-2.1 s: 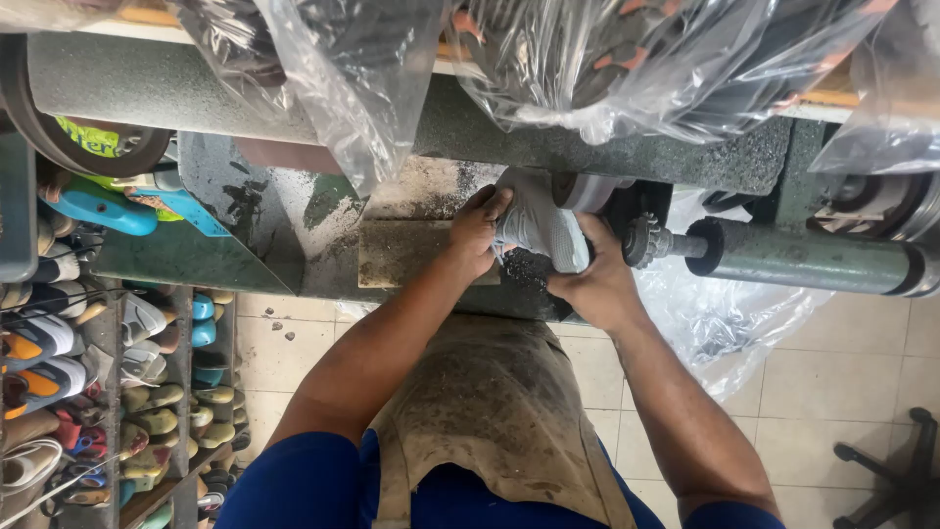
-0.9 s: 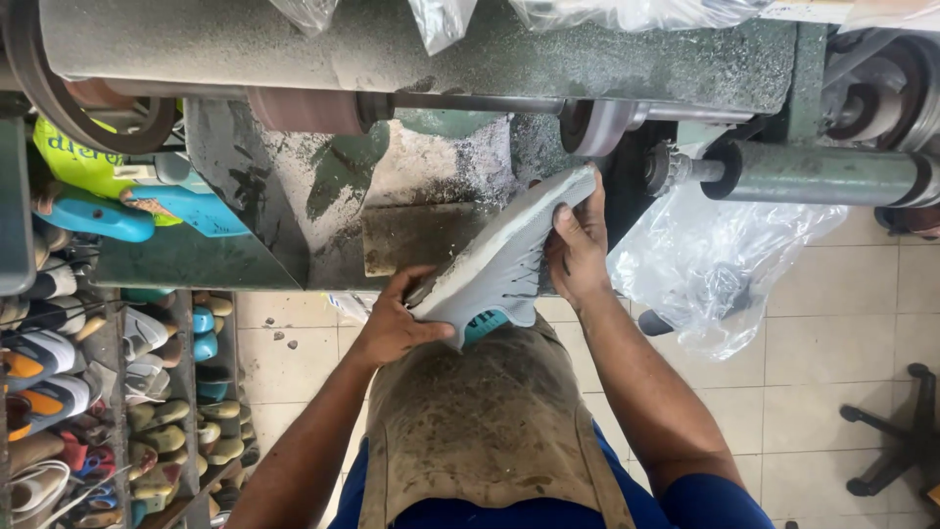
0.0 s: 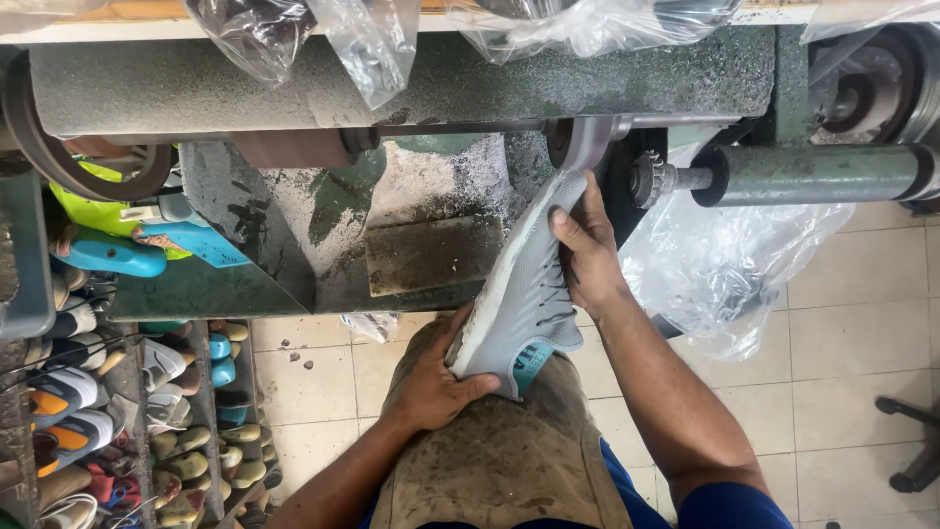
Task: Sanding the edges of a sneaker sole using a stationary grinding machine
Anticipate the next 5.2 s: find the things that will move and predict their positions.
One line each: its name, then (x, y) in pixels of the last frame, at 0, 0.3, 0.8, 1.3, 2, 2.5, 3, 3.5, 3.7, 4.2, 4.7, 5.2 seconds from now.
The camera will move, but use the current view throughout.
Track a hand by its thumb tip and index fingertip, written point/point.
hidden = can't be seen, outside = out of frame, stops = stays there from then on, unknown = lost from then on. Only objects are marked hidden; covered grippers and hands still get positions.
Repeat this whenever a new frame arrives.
gray sneaker with teal lining: (521, 294) (531, 296) (546, 293) (575, 293) (602, 280) (584, 273) (556, 261) (547, 243) (551, 259) (540, 261) (531, 226) (528, 272)
left hand: (502, 383)/(473, 305) (508, 382)/(483, 306) (530, 392)/(500, 306) (561, 398)/(540, 319) (591, 389)/(558, 304) (578, 379)/(537, 295) (553, 348)/(518, 253) (551, 285)/(519, 202) (553, 337)/(521, 235) (552, 359)/(511, 248) (545, 269)/(516, 183) (530, 413)/(511, 280)
right hand: (559, 212)/(581, 170) (554, 208)/(558, 167) (550, 211)/(553, 172) (553, 220)/(556, 167) (583, 223)/(577, 160) (591, 195)/(564, 167) (580, 169)/(557, 169) (563, 168)/(555, 164) (577, 167)/(555, 173) (588, 171)/(541, 170) (554, 154)/(522, 153) (591, 187)/(521, 180)

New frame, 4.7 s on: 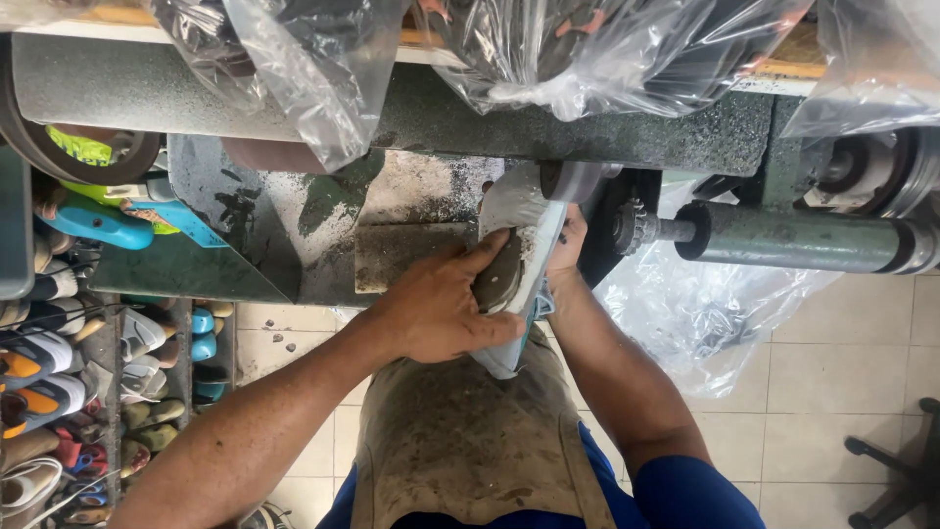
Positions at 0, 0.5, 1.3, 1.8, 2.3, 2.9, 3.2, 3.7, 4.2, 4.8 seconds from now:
gray sneaker with teal lining: (517, 264) (508, 312) (520, 238) (511, 286) (522, 287) (541, 251) (465, 328) (480, 309) (510, 287) (522, 248)
left hand: (522, 317)/(506, 221) (492, 459)/(490, 318) (537, 301)/(506, 208) (506, 395)/(477, 288) (517, 369)/(488, 276) (548, 298)/(511, 228) (382, 328)/(434, 266) (458, 290)/(457, 245) (501, 260)/(469, 200) (512, 211)/(479, 172)
right hand: (549, 191)/(516, 189) (581, 231)/(513, 215) (566, 173)/(525, 168) (567, 205)/(524, 207) (584, 199)/(546, 202) (601, 172)/(562, 160) (616, 306)/(559, 279) (523, 377)/(529, 295) (544, 322)/(559, 247) (563, 264)/(570, 211)

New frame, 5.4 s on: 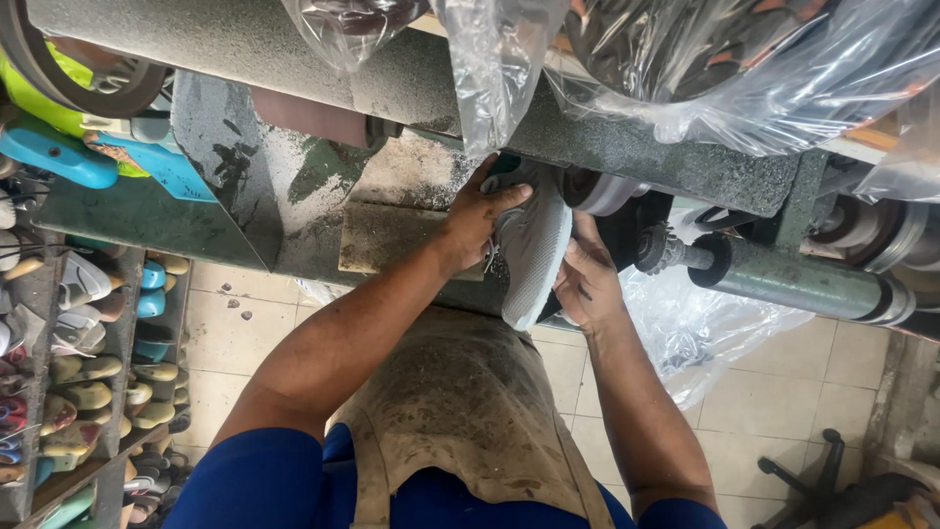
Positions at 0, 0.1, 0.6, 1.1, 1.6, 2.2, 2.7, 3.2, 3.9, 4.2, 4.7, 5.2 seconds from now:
gray sneaker with teal lining: (535, 238) (535, 244) (545, 235) (544, 275) (544, 258) (539, 232) (525, 286) (542, 298) (549, 245) (547, 232) (535, 215) (565, 255)
left hand: (530, 191)/(495, 158) (530, 197)/(498, 162) (532, 184)/(498, 165) (533, 233)/(499, 198) (535, 212)/(494, 176) (529, 181)/(487, 169) (517, 265)/(478, 214) (528, 270)/(490, 209) (535, 201)/(491, 171) (527, 190)/(482, 179) (500, 184)/(494, 189) (555, 249)/(520, 190)
right hand: (568, 244)/(567, 206) (571, 256)/(578, 209) (579, 231)/(572, 204) (589, 291)/(589, 241) (581, 272)/(581, 223) (576, 227)/(568, 203) (489, 373)/(575, 316) (513, 378)/(605, 349) (528, 306)/(601, 258) (539, 289)/(593, 233) (537, 253)/(562, 215) (551, 306)/(604, 281)

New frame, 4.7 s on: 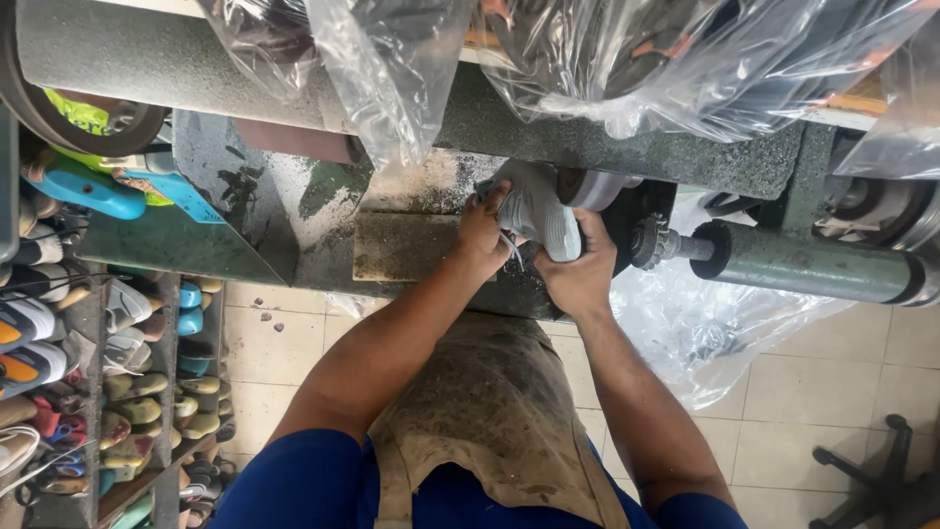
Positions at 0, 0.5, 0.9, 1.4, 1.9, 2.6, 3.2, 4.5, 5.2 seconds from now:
gray sneaker with teal lining: (538, 210) (564, 251) (562, 239) (558, 247) (556, 236) (553, 210) (543, 238) (582, 242) (554, 220)
left hand: (501, 181)/(497, 187) (553, 246)/(518, 187) (548, 218)/(519, 183) (549, 236)/(513, 189) (548, 218)/(505, 183) (529, 176)/(523, 194) (541, 278)/(510, 190) (557, 266)/(544, 188) (544, 240)/(529, 196)
right hand: (540, 250)/(561, 209) (552, 305)/(601, 277) (548, 278)/(598, 242) (542, 298)/(601, 263) (537, 280)/(597, 247) (541, 234)/(567, 203) (534, 255)/(558, 221) (560, 254)/(596, 223) (542, 225)/(559, 193)

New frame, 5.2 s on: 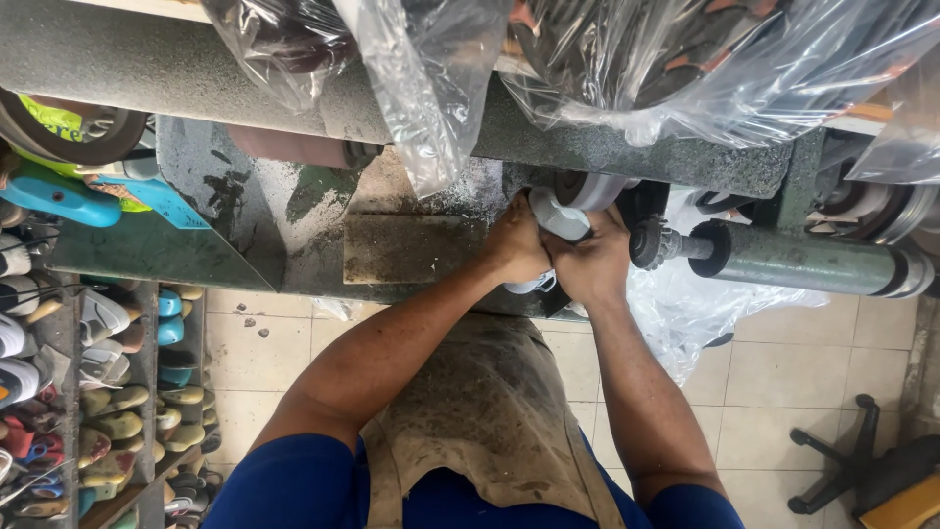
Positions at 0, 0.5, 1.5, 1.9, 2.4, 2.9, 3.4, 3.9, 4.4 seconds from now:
gray sneaker with teal lining: (555, 223) (576, 239) (548, 303) (557, 301) (548, 307) (517, 305) (519, 304) (547, 327) (545, 326)
left hand: (544, 243)/(528, 199) (559, 258)/(553, 214) (560, 321)/(566, 257) (559, 282)/(559, 214) (576, 278)/(544, 204) (559, 270)/(526, 194) (553, 250)/(531, 196) (561, 252)/(554, 210) (562, 234)/(544, 202)
right hand: (544, 229)/(561, 198) (558, 247)/(585, 216) (550, 346)/(574, 255) (562, 331)/(594, 245) (542, 338)/(573, 244) (518, 331)/(533, 257) (518, 321)/(554, 236) (550, 336)/(589, 244) (554, 325)/(581, 231)

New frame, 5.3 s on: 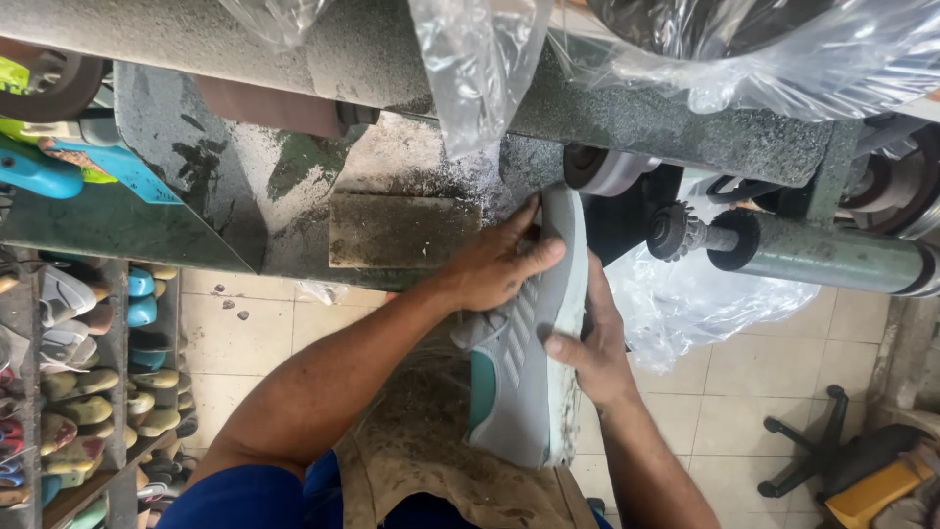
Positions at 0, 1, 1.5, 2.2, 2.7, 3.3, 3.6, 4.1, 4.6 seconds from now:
gray sneaker with teal lining: (529, 331) (578, 335) (558, 293) (541, 313) (546, 282) (519, 360) (515, 345) (522, 320) (527, 299)
left hand: (571, 240)/(541, 195) (567, 221)/(575, 196) (549, 180)/(544, 161) (560, 198)/(545, 170) (549, 169)/(541, 155) (550, 244)/(536, 180) (549, 231)/(543, 177) (540, 230)/(549, 198) (523, 213)/(527, 180)
right hand: (539, 343)/(570, 238) (619, 301)/(626, 236) (587, 246)/(579, 194) (588, 262)/(560, 223) (581, 225)/(556, 185) (589, 324)/(569, 270) (582, 311)/(570, 255) (580, 293)/(555, 265) (608, 298)/(573, 284)

